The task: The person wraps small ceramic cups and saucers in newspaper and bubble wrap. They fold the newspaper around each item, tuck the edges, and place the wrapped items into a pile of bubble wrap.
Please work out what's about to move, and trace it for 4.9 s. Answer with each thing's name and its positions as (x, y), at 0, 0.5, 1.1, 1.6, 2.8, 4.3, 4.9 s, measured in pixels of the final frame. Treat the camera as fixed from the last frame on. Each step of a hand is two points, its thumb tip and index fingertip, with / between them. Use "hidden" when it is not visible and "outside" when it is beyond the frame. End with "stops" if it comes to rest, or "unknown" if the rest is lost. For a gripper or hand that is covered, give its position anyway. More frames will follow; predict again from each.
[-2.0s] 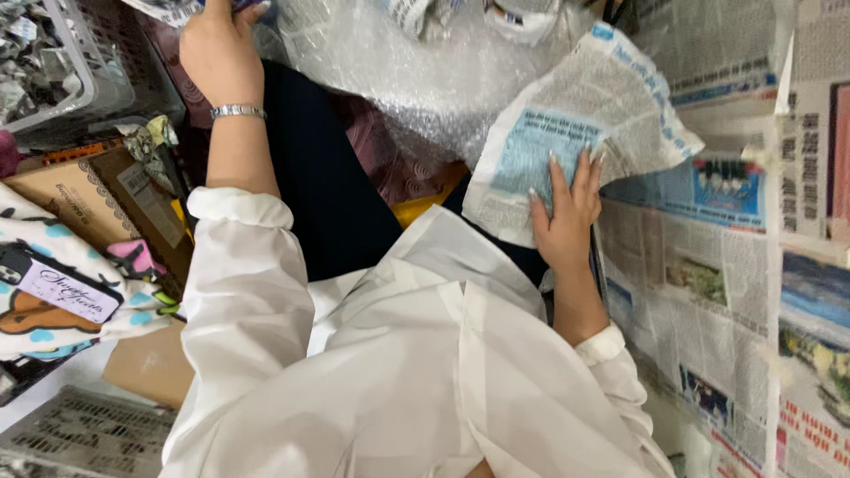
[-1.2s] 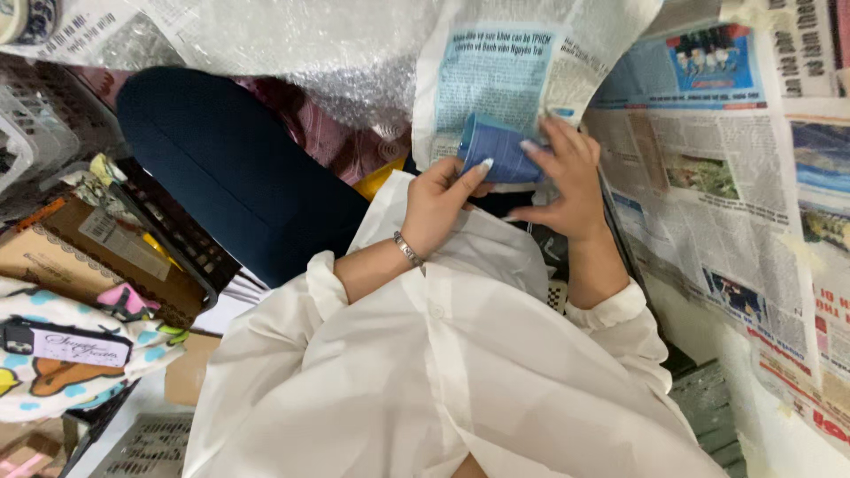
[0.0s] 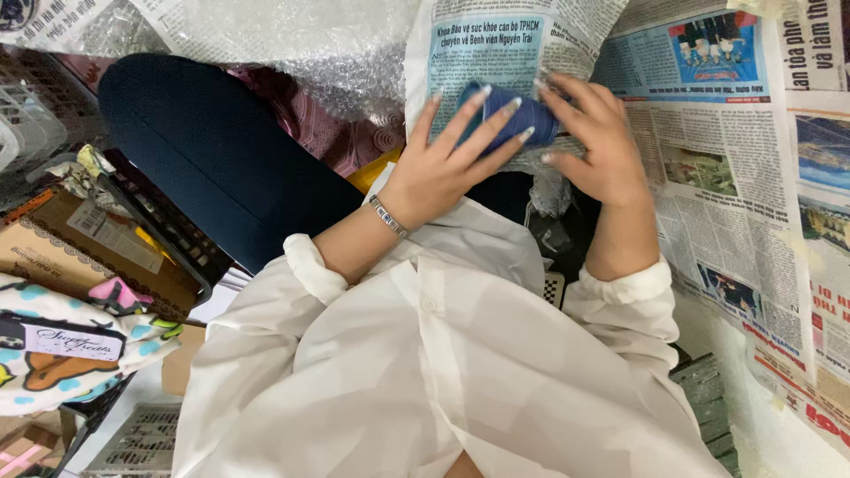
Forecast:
blue ceramic cup: (510, 117) (505, 101) (511, 85) (515, 80) (492, 110) hidden hidden
newspaper sheet with blue text panel: (511, 56) (513, 46) (518, 40) (523, 54) (506, 74) (480, 110) (498, 101)
left hand: (494, 162)/(524, 132) (495, 176)/(516, 79) (482, 188)/(523, 76) (487, 118)/(506, 65) (472, 101)/(486, 66) (433, 155)/(413, 94) (466, 147)/(492, 89)
right hand: (534, 163)/(541, 90) (523, 153)/(543, 90) (558, 69)/(562, 77) (498, 183)/(517, 149) (518, 168)/(516, 108) (497, 181)/(508, 114) (516, 152)/(518, 81)

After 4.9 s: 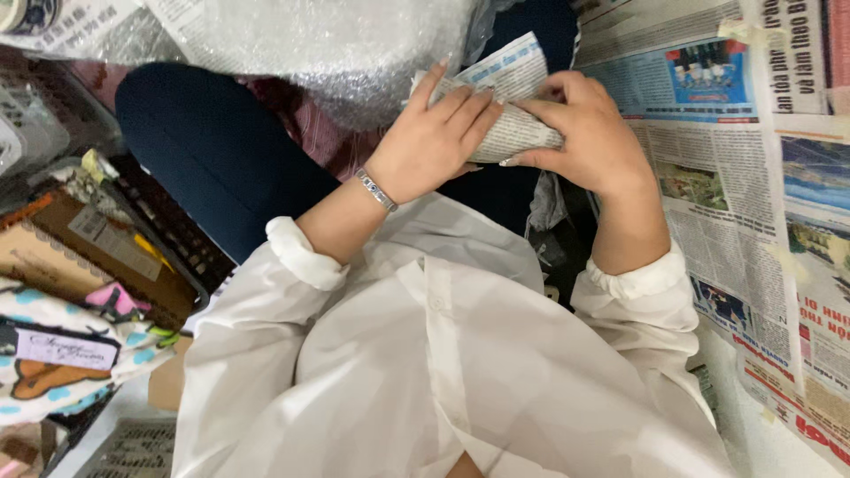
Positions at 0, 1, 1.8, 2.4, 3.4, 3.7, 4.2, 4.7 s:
newspaper sheet with blue text panel: (502, 113) (455, 56) (308, 111) (328, 117) (342, 126) (359, 124) (361, 99) (367, 118)
left hand: (470, 156)/(497, 102) (376, 133)/(363, 97) (347, 170)/(324, 98) (372, 164)/(345, 95) (389, 164)/(342, 85) (385, 148)/(349, 87) (367, 128)/(351, 87) (386, 147)/(352, 91)
right hand: (519, 162)/(522, 95) (471, 91)/(497, 16) (368, 167)/(363, 125) (341, 155)/(346, 140) (361, 169)/(360, 130) (340, 156)/(333, 86) (317, 149)/(307, 114) (344, 125)/(367, 124)

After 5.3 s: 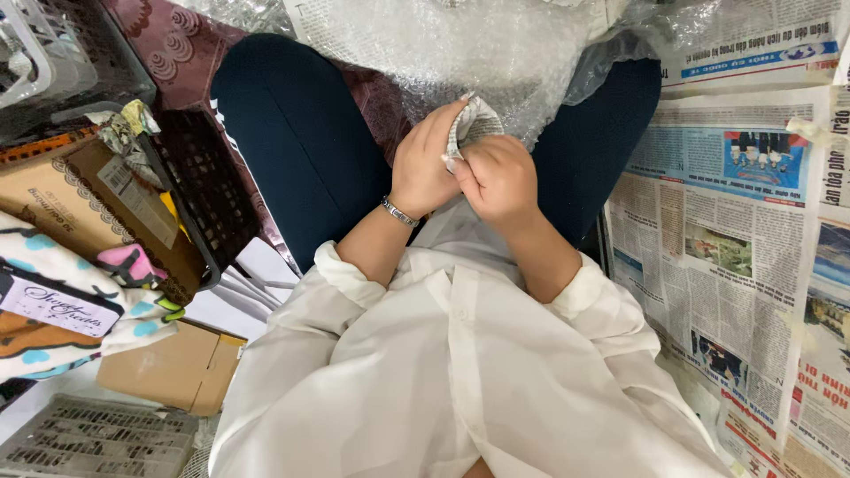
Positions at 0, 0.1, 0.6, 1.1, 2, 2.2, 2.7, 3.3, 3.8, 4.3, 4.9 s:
newspaper sheet with blue text panel: (474, 127) (477, 127) (474, 139) (470, 155) (456, 150) (461, 147) (467, 150) (572, 151) (575, 221) (588, 200) (587, 180)
left hand: (472, 156)/(464, 101) (474, 157)/(464, 102) (475, 162)/(480, 114) (490, 183)/(488, 122) (479, 174)/(455, 109) (476, 176)/(458, 113) (476, 169)/(466, 115) (551, 217)/(575, 187) (583, 219)/(639, 169) (592, 212)/(631, 165) (571, 203)/(609, 147)
right hand: (448, 165)/(467, 165) (446, 166)/(475, 172) (453, 190)/(480, 170) (450, 169)/(471, 165) (458, 169)/(448, 116) (461, 170)/(441, 142) (452, 183)/(448, 129) (640, 142)/(616, 99) (618, 157)/(572, 130) (645, 145)/(615, 105) (571, 215)/(613, 168)

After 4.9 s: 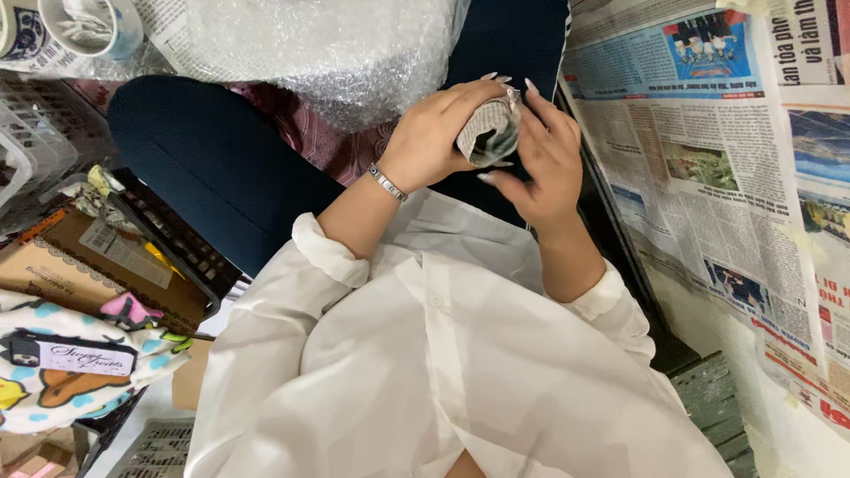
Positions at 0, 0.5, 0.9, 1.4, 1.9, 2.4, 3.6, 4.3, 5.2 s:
newspaper sheet with blue text panel: (490, 130) (487, 126) (493, 125) (483, 138) (482, 132) (488, 123) (465, 127) (487, 131) (456, 149)
left hand: (491, 158)/(500, 88) (492, 153)/(499, 84) (495, 160)/(493, 86) (496, 158)/(491, 98) (485, 154)/(488, 91) (496, 160)/(489, 76) (470, 164)/(456, 91) (417, 176)/(402, 128) (412, 193)/(383, 122)
right hand: (481, 173)/(509, 109) (464, 158)/(498, 129) (496, 146)/(500, 70) (494, 139)/(458, 127) (481, 122)/(474, 95) (510, 107)/(500, 54) (450, 111)/(456, 106) (514, 76)/(511, 97) (479, 122)/(482, 133)

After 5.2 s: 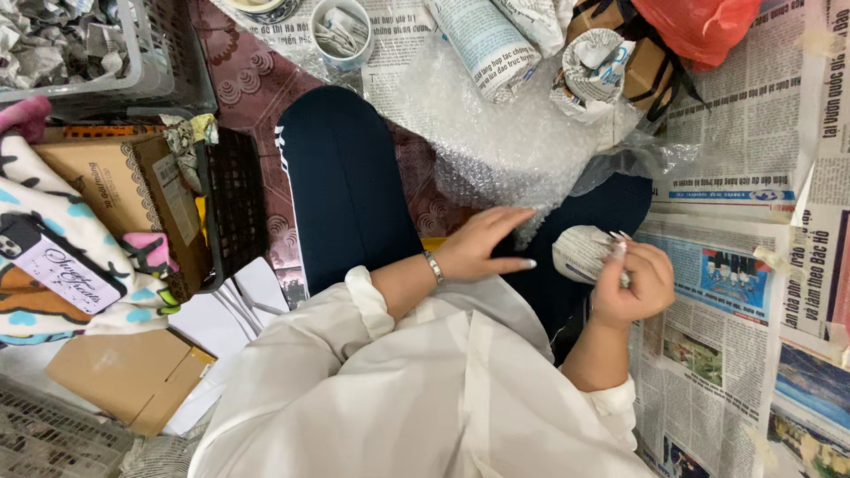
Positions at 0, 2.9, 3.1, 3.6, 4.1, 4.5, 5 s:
left hand: (526, 266)/(536, 206) outside outside (524, 127)/(559, 190) (494, 162)/(523, 219) (499, 139)/(526, 180) outside
right hand: (618, 248)/(614, 255) (492, 131)/(490, 108) (505, 124)/(503, 99) outside (539, 6)/outside (560, 4)/outside (545, 5)/outside

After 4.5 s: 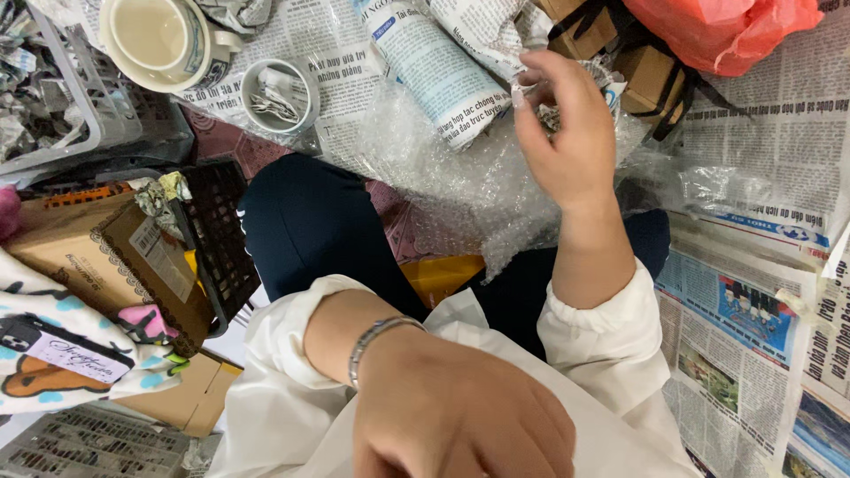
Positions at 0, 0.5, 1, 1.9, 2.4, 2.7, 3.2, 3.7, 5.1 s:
small crumpled newspaper piece: (278, 98) (283, 92) (289, 86) (288, 79) (444, 102) (497, 101) (483, 110) (481, 102) (498, 81)
left hand: outside (309, 88)/(288, 74) (294, 94)/(284, 80) (270, 89)/(272, 70) (403, 124)/(399, 94) (417, 111)/(399, 39) (486, 158)/(470, 61) (430, 98)/(435, 31) (403, 92)/(414, 86)
right hand: (517, 101)/(527, 58) (499, 108)/(501, 69) (486, 121)/(484, 85) (483, 123)/(477, 90) (457, 161)/(474, 91) (505, 158)/(494, 136) (494, 131)/(511, 94) (516, 119)/(494, 111) (572, 82)/(572, 51)

